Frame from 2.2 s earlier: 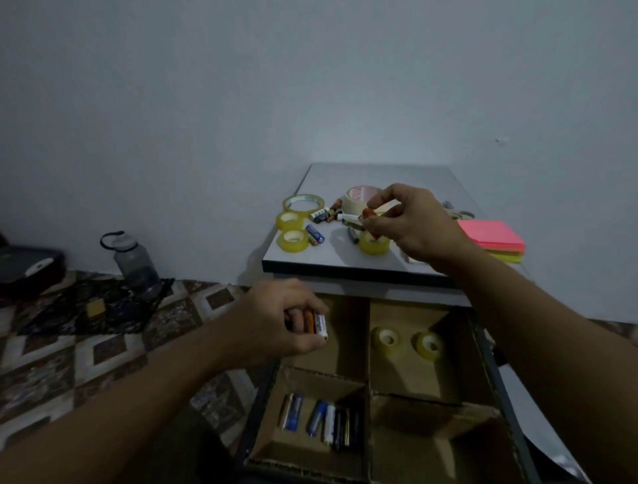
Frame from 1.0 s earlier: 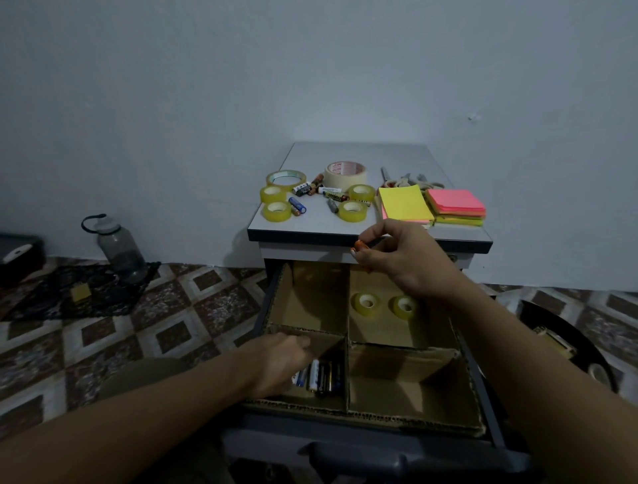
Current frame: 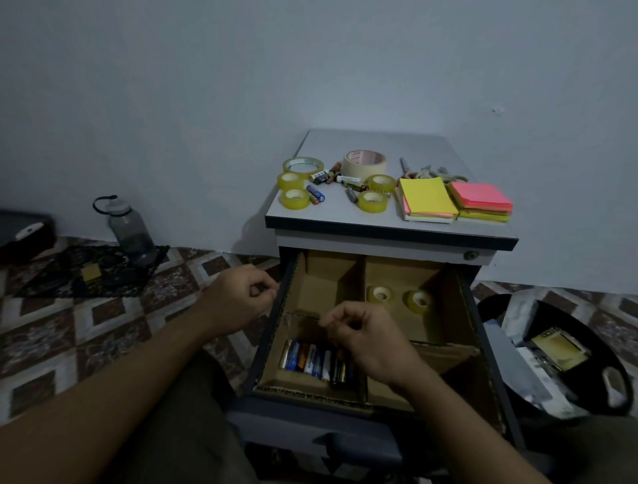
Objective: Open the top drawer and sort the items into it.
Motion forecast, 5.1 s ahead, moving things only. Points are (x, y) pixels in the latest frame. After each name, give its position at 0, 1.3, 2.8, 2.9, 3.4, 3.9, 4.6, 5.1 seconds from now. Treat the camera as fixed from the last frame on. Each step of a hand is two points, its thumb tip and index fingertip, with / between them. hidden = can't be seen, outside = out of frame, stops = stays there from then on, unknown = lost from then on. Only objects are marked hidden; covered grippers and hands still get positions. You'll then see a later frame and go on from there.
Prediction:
grey and yellow-green batteries: (352, 194) (352, 194) (351, 194) (350, 194) (345, 193) (336, 192) (338, 190) (341, 183)
left hand: (273, 289)/(279, 291) (273, 295)/(275, 303) (326, 198)/(324, 184) (327, 198)/(325, 184) (331, 197)/(329, 184) stops
right hand: (330, 321)/(320, 323) (315, 358)/(303, 352) (359, 178)/(350, 180) (357, 177)/(348, 180) (347, 184)/(340, 180) (339, 192)/(343, 186) (347, 188)/(343, 181) (350, 183)/(344, 175)

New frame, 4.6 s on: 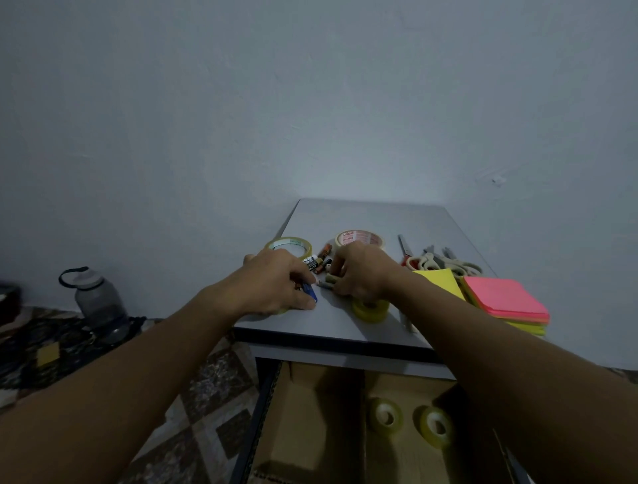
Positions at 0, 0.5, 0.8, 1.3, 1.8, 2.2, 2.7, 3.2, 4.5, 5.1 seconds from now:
blue battery bunch: (308, 291) (309, 291) (308, 291) (311, 284) outside outside outside hidden outside hidden
grey and yellow-green batteries: (328, 280) (331, 273) (336, 270) (340, 266) (381, 333) (386, 411) (371, 425) (363, 438) outside hidden
left hand: (318, 301)/(316, 278) (316, 302)/(318, 276) (314, 301)/(319, 279) (317, 294)/(321, 267) outside/(326, 468) outside outside outside (247, 431)/(236, 445) (247, 439)/(246, 453)
right hand: (338, 283)/(333, 272) (341, 276)/(334, 265) (343, 273)/(336, 262) (353, 268)/(352, 258) (387, 348)/(389, 341) (393, 428)/(390, 419) (376, 446)/(373, 436) (372, 463)/(367, 448) outside outside

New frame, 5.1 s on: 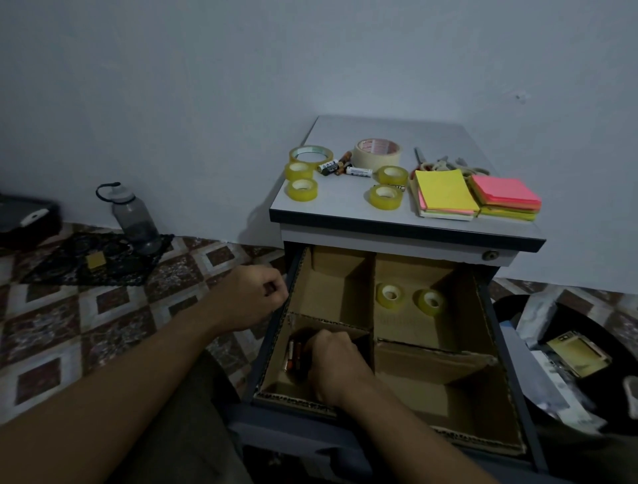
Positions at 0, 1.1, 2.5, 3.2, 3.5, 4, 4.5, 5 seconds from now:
black and white batteries: (328, 167) (328, 167) (338, 167) (336, 169) (336, 166) (336, 163) (326, 141) (312, 216)
white and copper batteries: (359, 172) (359, 172) (353, 168) (351, 167) (351, 167) (353, 169) (364, 149) (386, 188)
left hand: (283, 291)/(284, 299) (283, 292)/(283, 299) (336, 164)/(334, 163) (328, 174)/(332, 167) (328, 170)/(330, 164) (328, 168)/(330, 161) (317, 152)/(317, 142) (304, 232)/(292, 221)
right hand: (317, 370)/(310, 356) (297, 365)/(302, 354) (361, 165)/(351, 163) (357, 178)/(356, 173) (353, 171)/(352, 161) (357, 170)/(354, 163) (368, 153)/(367, 146) (383, 194)/(392, 191)

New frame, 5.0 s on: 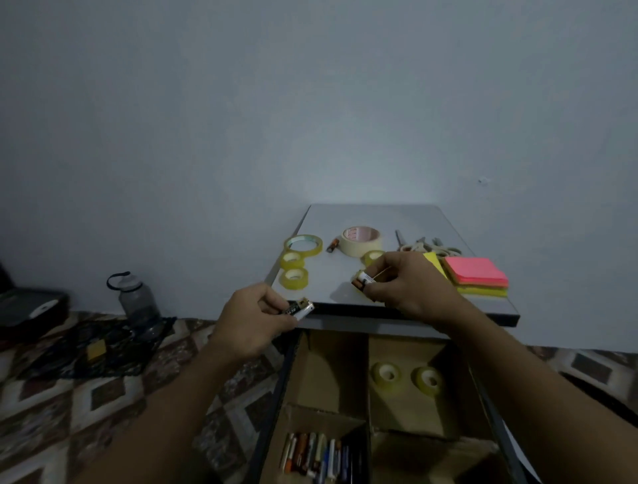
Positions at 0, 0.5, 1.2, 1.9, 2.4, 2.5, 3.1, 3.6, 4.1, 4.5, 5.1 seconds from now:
black and white batteries: (300, 308) (327, 443) (332, 455) (326, 466) (326, 466) (326, 466) hidden hidden hidden hidden hidden
white and copper batteries: (363, 280) (371, 348) (358, 350) (367, 363) (358, 404) hidden hidden hidden (300, 453) stops
left hand: (295, 322)/(283, 313) (325, 454)/(316, 448) (345, 466)/(327, 455) (300, 429)/(305, 439) (278, 381)/(261, 404) (278, 376)/(266, 396) (276, 366)/(269, 386) (280, 364)/(273, 384) (286, 353)/(280, 371) (300, 283)/(300, 291) (330, 241)/(336, 238)
right hand: (361, 285)/(369, 281) (369, 355)/(372, 347) (357, 359)/(361, 350) (368, 374)/(368, 365) (355, 408)/(349, 408) (345, 421)/(334, 423) (285, 465)/(282, 455) (299, 460)/(290, 423) (312, 425)/(309, 430) (362, 309)/(358, 313) (381, 264)/(366, 267)

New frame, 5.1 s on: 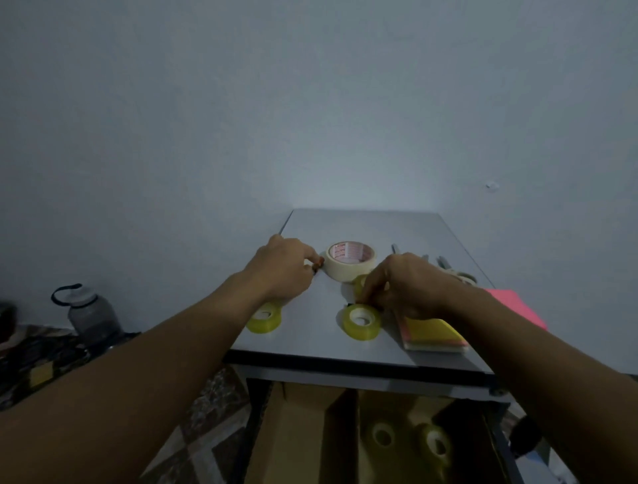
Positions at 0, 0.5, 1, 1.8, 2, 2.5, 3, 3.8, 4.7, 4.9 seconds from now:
orange battery: (317, 263) (322, 269) (317, 289) (316, 281) (309, 275) (273, 409) outside hidden hidden hidden
black battery: (367, 304) (358, 303) (356, 301) (357, 286) (363, 277) (367, 373) outside outside hidden hidden
left hand: (312, 264)/(320, 259) (318, 272)/(315, 284) (313, 283)/(305, 289) (308, 285)/(312, 284) (299, 281)/(305, 276) (262, 433)/(260, 423) outside outside (239, 451)/(242, 456) (242, 451)/(243, 462)
right hand: (377, 297)/(357, 301) (361, 298)/(364, 300) (364, 300)/(364, 299) (359, 289)/(362, 284) (363, 282)/(366, 268) (369, 393)/(383, 382) outside outside outside outside

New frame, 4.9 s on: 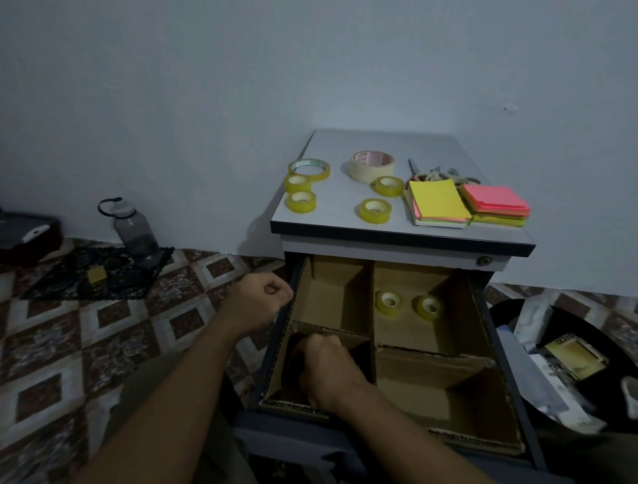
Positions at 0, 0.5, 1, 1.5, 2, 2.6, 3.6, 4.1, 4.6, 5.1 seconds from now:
small yellow tape roll: (301, 202) (301, 202) (301, 202) (302, 198) (298, 178) (305, 178) (315, 185) (360, 203) (435, 292) (434, 296)
small yellow tape roll: (298, 185) (298, 185) (298, 185) (298, 185) (302, 188) (308, 191) (318, 197) (360, 216) (435, 304) (433, 306)
small yellow tape roll: (375, 211) (375, 211) (375, 211) (374, 210) (388, 178) (387, 175) (378, 183) (420, 173) (496, 197) (510, 210)
small yellow tape roll: (389, 187) (389, 187) (389, 187) (389, 187) (386, 187) (382, 187) (374, 192) (415, 184) (491, 210) (502, 222)
left hand: (291, 288)/(292, 294) (289, 289)/(290, 295) (280, 250)/(283, 251) (322, 211)/(303, 188) (309, 184)/(295, 168) (314, 186)/(303, 170) (328, 196)/(314, 178) (373, 221)/(363, 195) (448, 313)/(440, 278) (433, 312)/(436, 288)
right hand: (309, 375)/(303, 368) (307, 365)/(302, 356) (328, 300)/(329, 311) (368, 207)/(375, 189) (379, 179)/(386, 164) (372, 184)/(387, 170) (365, 192)/(378, 170) (409, 187)/(420, 163) (486, 212)/(500, 186) (498, 223)/(514, 199)

